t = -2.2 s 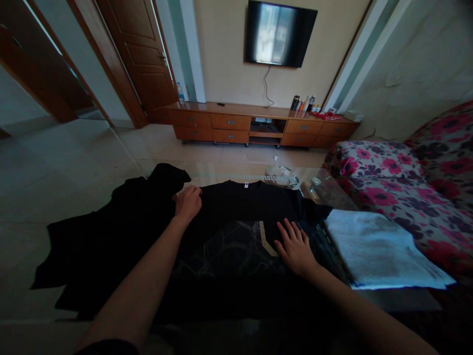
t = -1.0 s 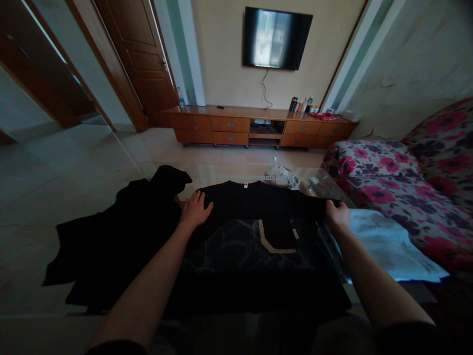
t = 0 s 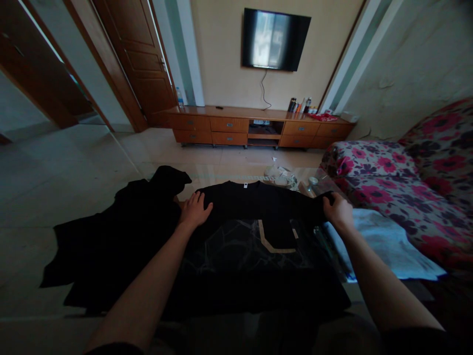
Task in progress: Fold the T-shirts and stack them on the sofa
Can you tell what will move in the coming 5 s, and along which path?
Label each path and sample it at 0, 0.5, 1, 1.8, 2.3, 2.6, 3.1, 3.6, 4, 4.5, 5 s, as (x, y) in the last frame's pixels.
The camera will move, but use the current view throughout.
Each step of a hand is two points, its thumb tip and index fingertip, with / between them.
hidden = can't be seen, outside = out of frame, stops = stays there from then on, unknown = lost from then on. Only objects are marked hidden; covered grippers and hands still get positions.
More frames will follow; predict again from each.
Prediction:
left hand: (211, 204)/(203, 194) (211, 203)/(203, 194) (211, 204)/(204, 194) (211, 204)/(203, 195) (210, 204)/(203, 195) (208, 204)/(204, 195) (208, 204)/(204, 196) (209, 205)/(201, 194) (210, 203)/(203, 191) (206, 213)/(206, 205) (193, 246)/(192, 227)
right hand: (324, 198)/(329, 195) (290, 225)/(288, 222) (309, 215)/(304, 210) (318, 231)/(316, 226) (322, 226)/(317, 223) (321, 230)/(313, 225) (289, 227)/(290, 212) (283, 206)/(290, 195) (282, 204)/(288, 194) (284, 215)/(285, 205) (293, 236)/(301, 221)

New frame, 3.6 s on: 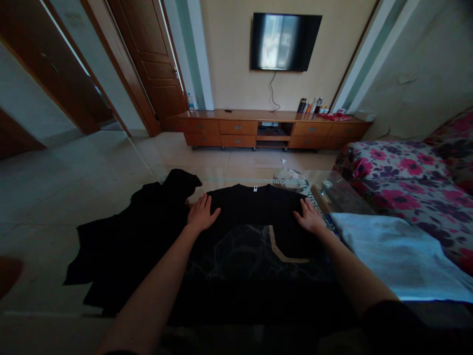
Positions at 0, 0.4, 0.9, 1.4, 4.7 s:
left hand: (219, 209)/(211, 197) (220, 207)/(213, 195) (216, 217)/(216, 208) (203, 250)/(202, 231) (178, 273)/(183, 267)
right hand: (295, 211)/(302, 199) (293, 209)/(300, 198) (296, 221)/(298, 210) (307, 244)/(315, 227) (371, 263)/(362, 268)

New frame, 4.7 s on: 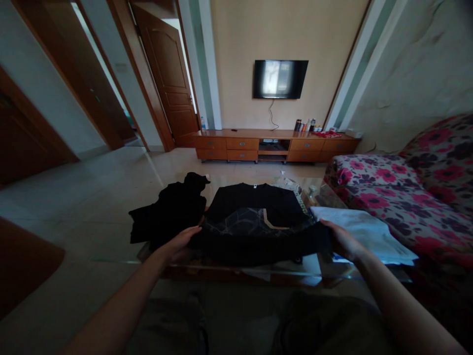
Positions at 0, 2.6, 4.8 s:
left hand: (203, 230)/(204, 230) (201, 224)/(201, 215) (191, 251)/(184, 252)

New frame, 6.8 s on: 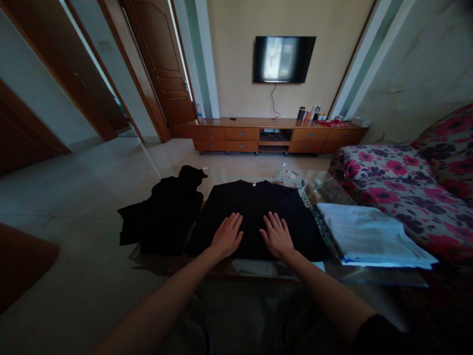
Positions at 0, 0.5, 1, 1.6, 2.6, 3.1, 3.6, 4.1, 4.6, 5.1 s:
left hand: (240, 232)/(242, 217) (243, 245)/(242, 224) (219, 245)/(213, 225) (213, 237)/(208, 227) (201, 217)/(200, 220) (203, 219)/(203, 219) (203, 217)/(203, 219) (203, 218)/(203, 219) (200, 217)/(200, 220) (199, 217)/(198, 220)
right hand: (263, 230)/(266, 217) (264, 242)/(262, 225) (296, 243)/(299, 226) (301, 245)/(302, 230) (294, 229)/(297, 219) stops

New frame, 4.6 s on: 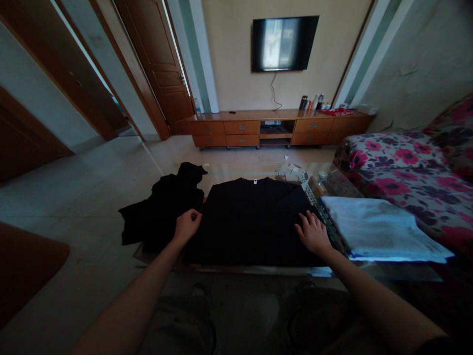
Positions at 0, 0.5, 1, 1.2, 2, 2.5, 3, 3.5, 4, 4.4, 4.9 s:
black T-shirt with grey print: (256, 223) (256, 223) (256, 222) (255, 222) (258, 223) (258, 223) (259, 227) (258, 223) (260, 235) (257, 238) (260, 240)
left hand: (201, 215)/(200, 218) (200, 215)/(199, 218) (201, 214)/(199, 219) (200, 214)/(199, 218) (218, 218)/(212, 206) (217, 196)/(212, 190) (218, 187)/(214, 180) (219, 183)/(220, 182) (197, 220)/(201, 218) (216, 248)/(225, 240) (227, 252)/(230, 251)
right hand: (298, 225)/(301, 215) (298, 225)/(301, 214) (298, 225)/(301, 215) (298, 225)/(301, 214) (298, 219)/(304, 207) (301, 197)/(308, 191) (297, 188)/(301, 183) (296, 182)/(297, 181) (324, 220)/(320, 217) (300, 250)/(288, 238) (290, 253)/(286, 250)

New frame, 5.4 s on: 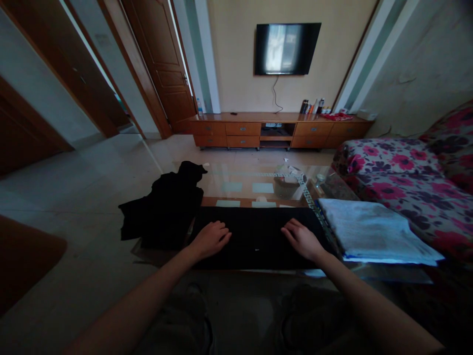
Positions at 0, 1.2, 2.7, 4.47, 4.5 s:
left hand: (228, 235)/(226, 238) (251, 220)/(250, 207) (215, 217)/(209, 205) (219, 218)/(214, 207) (219, 217)/(214, 207)
right hand: (285, 230)/(284, 234) (250, 217)/(253, 206) (289, 218)/(298, 206) (289, 219)/(294, 208) (289, 219)/(294, 208)

